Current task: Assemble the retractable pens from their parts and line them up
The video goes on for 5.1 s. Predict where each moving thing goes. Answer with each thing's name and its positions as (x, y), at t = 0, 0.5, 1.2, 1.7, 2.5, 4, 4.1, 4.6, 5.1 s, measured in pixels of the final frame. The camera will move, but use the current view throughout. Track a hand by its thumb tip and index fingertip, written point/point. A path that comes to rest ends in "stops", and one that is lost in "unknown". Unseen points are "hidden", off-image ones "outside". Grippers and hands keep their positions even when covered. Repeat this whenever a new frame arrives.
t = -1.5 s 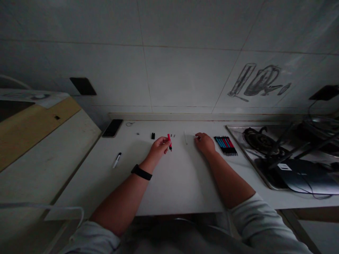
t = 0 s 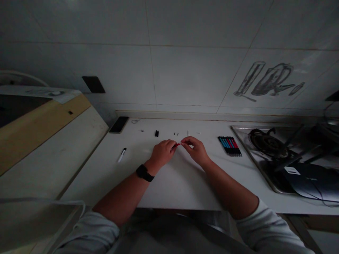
red pen barrel: (176, 145) (177, 145) (177, 145) (179, 146) (181, 145) (185, 161) stops
left hand: (177, 147)/(177, 148) (177, 148)/(177, 148) (177, 149)/(178, 148) (177, 149)/(179, 148) (178, 150)/(177, 148) (145, 135)/(144, 128) (145, 136)/(144, 128) (144, 135)/(145, 134) (172, 146)/(173, 146)
right hand: (182, 143)/(182, 143) (181, 146)/(179, 145) (179, 146)/(178, 146) (179, 147)/(179, 143) (180, 147)/(180, 145) (186, 161)/(183, 163) (185, 162)/(183, 162) (185, 153)/(182, 153) (186, 139)/(183, 136)

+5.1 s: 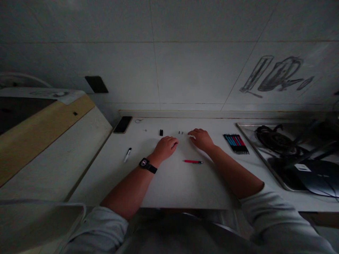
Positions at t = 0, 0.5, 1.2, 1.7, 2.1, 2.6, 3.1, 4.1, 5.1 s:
black pen grip: (162, 133) (162, 133) (162, 133) (162, 133) (162, 133) (162, 133) (162, 133) (179, 132) (180, 140)
silver pen tip: hidden hidden (180, 142) (181, 142) (175, 142) (169, 141) (154, 130) (162, 131) (176, 139)
small pen spring: (182, 133) (184, 135) (186, 139) (182, 143) (184, 142) hidden hidden hidden hidden
left hand: (177, 145)/(178, 145) (176, 144)/(177, 145) (177, 143)/(180, 142) (178, 145)/(179, 144) (174, 144)/(176, 143) (167, 142)/(169, 142) (156, 130)/(156, 129) (162, 133)/(163, 132) (176, 142)/(174, 140)
right hand: (191, 137)/(188, 135) (184, 133)/(184, 134) (188, 139)/(187, 139) (184, 144)/(183, 142) (187, 143)/(185, 142) (189, 144)/(187, 145) (175, 139)/(172, 135) (180, 134)/(178, 132) (183, 142)/(181, 140)

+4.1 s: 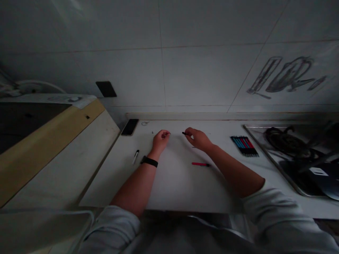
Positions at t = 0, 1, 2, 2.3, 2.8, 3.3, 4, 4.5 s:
black pen grip: (186, 134) (188, 142) (187, 142) (187, 142) (187, 143) (187, 143) (183, 139) (184, 140)
silver pen tip: (169, 133) (181, 142) (181, 142) (182, 142) (182, 143) (182, 143) hidden hidden
left hand: (169, 135)/(169, 134) (182, 144)/(181, 142) (183, 144)/(181, 143) (182, 144)/(181, 142) (183, 144)/(181, 143) (182, 144)/(181, 144) (180, 141)/(181, 141) (180, 142)/(181, 142)
right hand: (186, 136)/(184, 134) (190, 144)/(188, 142) (190, 144)/(189, 142) (190, 145)/(189, 143) (191, 145)/(189, 143) (190, 145)/(188, 143) (208, 133)/(206, 132) (197, 146)/(196, 147)

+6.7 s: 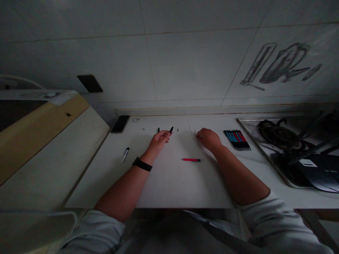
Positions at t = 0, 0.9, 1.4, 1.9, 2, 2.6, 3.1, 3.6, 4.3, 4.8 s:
red pen barrel: (192, 159) (192, 159) (192, 159) (192, 159) (192, 159) (192, 159) (184, 155) (195, 133) (194, 134) (188, 140)
black pen grip: (171, 130) (175, 139) (177, 139) (176, 138) (174, 137) (173, 134) (171, 133) (172, 133) (173, 135) (177, 140)
thin ink refill: (195, 131) (184, 138) (183, 139) (184, 137) (183, 136) (181, 132) (179, 130) (181, 132) (182, 135) (182, 140)
left hand: (169, 134)/(170, 135) (173, 140)/(173, 139) (174, 141)/(175, 141) (174, 140)/(174, 138) (172, 138)/(172, 137) (170, 137)/(170, 135) (168, 136)/(168, 134) (169, 136)/(169, 134) (169, 138)/(170, 135) (174, 141)/(175, 140)
right hand: (198, 137)/(196, 138) (188, 138)/(184, 139) (187, 139)/(184, 140) (186, 140)/(184, 134) (189, 137)/(188, 134) (190, 135)/(191, 130) (182, 157)/(182, 157) (191, 133)/(190, 133) (191, 135)/(190, 135) (186, 140)/(184, 141)

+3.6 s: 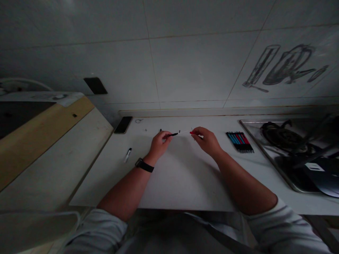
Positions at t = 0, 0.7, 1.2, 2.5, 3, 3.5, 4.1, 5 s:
red pen barrel: (197, 134) (196, 135) (190, 141) (190, 142) (190, 143) (191, 142) (189, 143) (193, 136)
black pen grip: (174, 134) (175, 136) (179, 141) (178, 141) (178, 141) (178, 140) (179, 142) (170, 131)
thin ink refill: (183, 133) (184, 136) (184, 141) (183, 142) (183, 141) (184, 141) (181, 135) (178, 128)
left hand: (171, 137)/(171, 135) (171, 139)/(172, 137) (176, 142)/(177, 141) (176, 142)/(176, 141) (176, 142)/(177, 142) (175, 141)/(175, 142) (176, 142)/(176, 143) (168, 133)/(168, 135)
right hand: (193, 135)/(192, 134) (192, 136)/(192, 136) (188, 141)/(186, 142) (186, 142)/(185, 142) (186, 142)/(185, 143) (188, 141)/(186, 142) (186, 144)/(184, 144) (192, 135)/(193, 134)

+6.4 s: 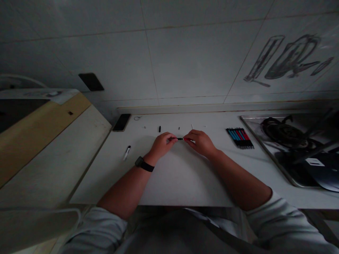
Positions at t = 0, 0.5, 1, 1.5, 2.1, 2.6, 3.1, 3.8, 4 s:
red pen barrel: (189, 140) (193, 142) (194, 142) (196, 133) (184, 138) (172, 130) (175, 132) stops
black pen grip: (179, 139) (173, 133) (173, 134) (173, 140) (174, 143) stops
thin ink refill: hidden (181, 132) (181, 132) (181, 142) stops
left hand: (176, 140)/(176, 140) (170, 135)/(170, 135) (170, 134)/(170, 135) (171, 140)/(171, 140) (181, 146)/(180, 143) (174, 133)/(175, 133) (176, 136)/(178, 135) stops
right hand: (186, 140)/(184, 140) (192, 143)/(191, 144) (193, 143)/(192, 144) (193, 136)/(191, 135) (182, 141)/(183, 138) (194, 145)/(191, 145) (213, 130)/(211, 127) (208, 128)/(207, 124) (210, 124)/(208, 123)

